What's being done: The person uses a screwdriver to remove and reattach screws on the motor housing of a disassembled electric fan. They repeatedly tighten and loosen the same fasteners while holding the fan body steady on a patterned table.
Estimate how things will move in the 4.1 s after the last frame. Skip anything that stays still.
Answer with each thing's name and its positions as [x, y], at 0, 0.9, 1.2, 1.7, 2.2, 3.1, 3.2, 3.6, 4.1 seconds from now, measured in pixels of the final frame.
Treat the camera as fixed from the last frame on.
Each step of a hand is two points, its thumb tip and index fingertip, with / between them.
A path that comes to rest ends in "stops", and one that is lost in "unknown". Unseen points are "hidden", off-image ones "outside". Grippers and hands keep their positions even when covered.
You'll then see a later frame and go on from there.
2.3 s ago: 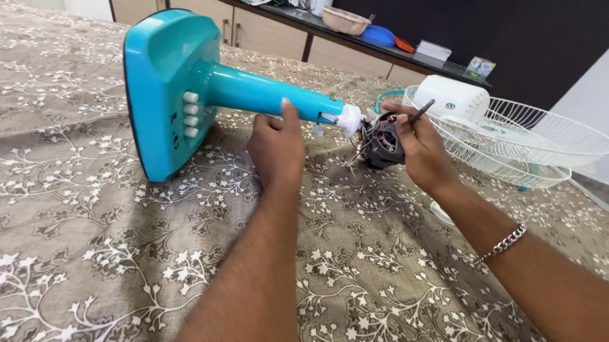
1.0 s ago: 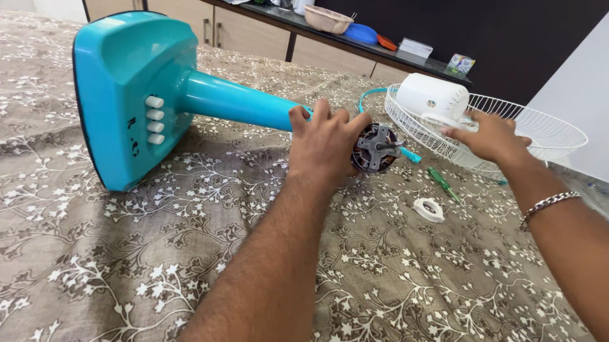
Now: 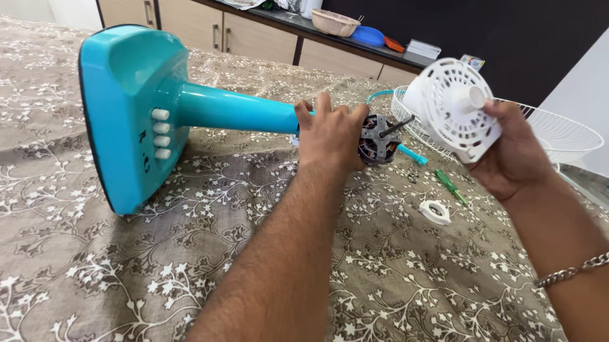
white perforated motor cover: [459, 107] [381, 136] [382, 133] [379, 121] [386, 137] [392, 124] [392, 124] [395, 135] [393, 146]
left hand: [358, 173]/[361, 116] [359, 167]/[353, 123] [360, 170]/[359, 109] [362, 130]/[353, 75] [397, 150]/[383, 109] [397, 139]/[386, 131] [400, 136]/[387, 130] [399, 150]/[390, 143] [398, 150]/[388, 133]
right hand: [486, 97]/[446, 98] [409, 141]/[426, 102] [404, 123]/[402, 115] [399, 111]/[399, 105] [401, 113]/[401, 104] [408, 126]/[406, 115] [409, 125]/[406, 116] [411, 132]/[407, 115] [400, 145]/[410, 125]

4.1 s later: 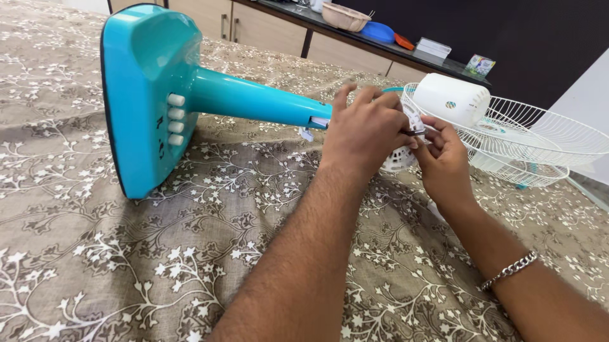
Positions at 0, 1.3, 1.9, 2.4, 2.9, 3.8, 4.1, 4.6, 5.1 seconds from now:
small metal screw: hidden hidden hidden hidden hidden hidden [431, 177] [431, 161] [416, 142]
right hand: [411, 140]/[421, 120] [375, 172]/[413, 128] [379, 175]/[416, 125] [442, 140]/[440, 142] [432, 176]/[430, 172] [428, 177]/[428, 176] [430, 179]/[434, 183] [435, 157]/[432, 163] [424, 140]/[418, 140]

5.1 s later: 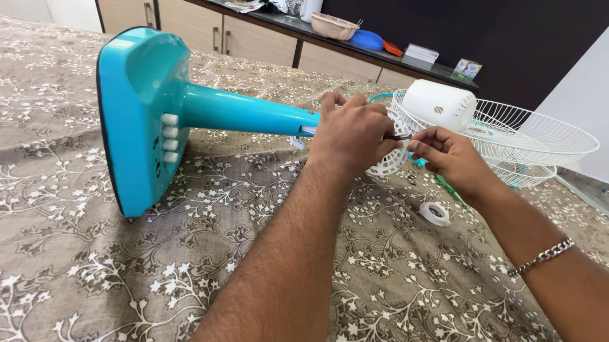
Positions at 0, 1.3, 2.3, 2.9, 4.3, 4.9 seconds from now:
right hand: [414, 145]/[409, 145] [408, 153]/[401, 151] [404, 145]/[400, 145] [401, 146]/[402, 144] [401, 144]/[401, 144] [440, 190]/[450, 181]

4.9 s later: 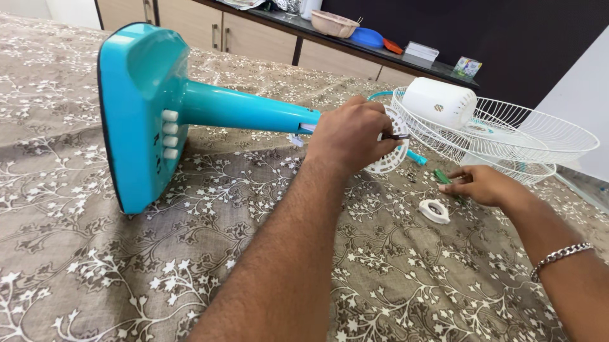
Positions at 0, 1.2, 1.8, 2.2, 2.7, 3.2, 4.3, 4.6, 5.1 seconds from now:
green screwdriver: [447, 182] [439, 134] [434, 135] [431, 134] [428, 135] [429, 133] [430, 137] [421, 137] [421, 135]
right hand: [439, 189]/[449, 180] [427, 136]/[435, 129] [415, 139]/[440, 122] [411, 142]/[451, 110] [432, 144]/[449, 113] [432, 139]/[448, 113] [426, 135]/[443, 113] [420, 139]/[430, 116] [425, 139]/[434, 124]

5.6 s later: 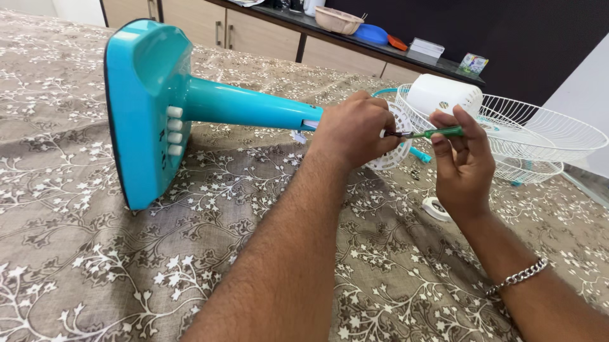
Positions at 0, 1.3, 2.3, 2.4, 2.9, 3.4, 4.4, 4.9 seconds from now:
green screwdriver: [435, 133] [412, 149] [413, 153] [414, 153] [463, 132] [452, 136] [428, 139] [428, 138]
left hand: [399, 145]/[386, 137] [398, 143]/[388, 122] [397, 146]/[387, 133] stops
right hand: [435, 140]/[453, 110] [366, 177]/[407, 118] [371, 180]/[411, 123] [371, 180]/[413, 125] [452, 133]/[457, 118] [439, 133]/[450, 119] [421, 140]/[441, 116] [437, 145]/[448, 117]

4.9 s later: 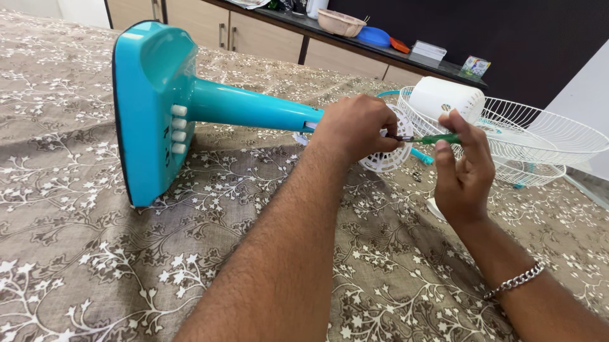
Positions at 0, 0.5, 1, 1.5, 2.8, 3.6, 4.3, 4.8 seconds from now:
green screwdriver: [431, 140] [433, 136] [433, 135] [422, 140] [433, 135] [440, 170] [438, 169] [449, 167]
left hand: [401, 151]/[388, 137] [400, 151]/[386, 139] [400, 153]/[387, 139] [396, 149]/[383, 135] [395, 143]/[393, 134] [413, 140]/[408, 126] [414, 141]/[407, 126] [413, 146]/[405, 129]
right hand: [440, 147]/[451, 118] [439, 144]/[459, 111] [441, 140]/[457, 111] [425, 145]/[436, 118] [430, 136]/[443, 131] [425, 175]/[424, 172] [427, 176]/[434, 183] [434, 175]/[440, 180]

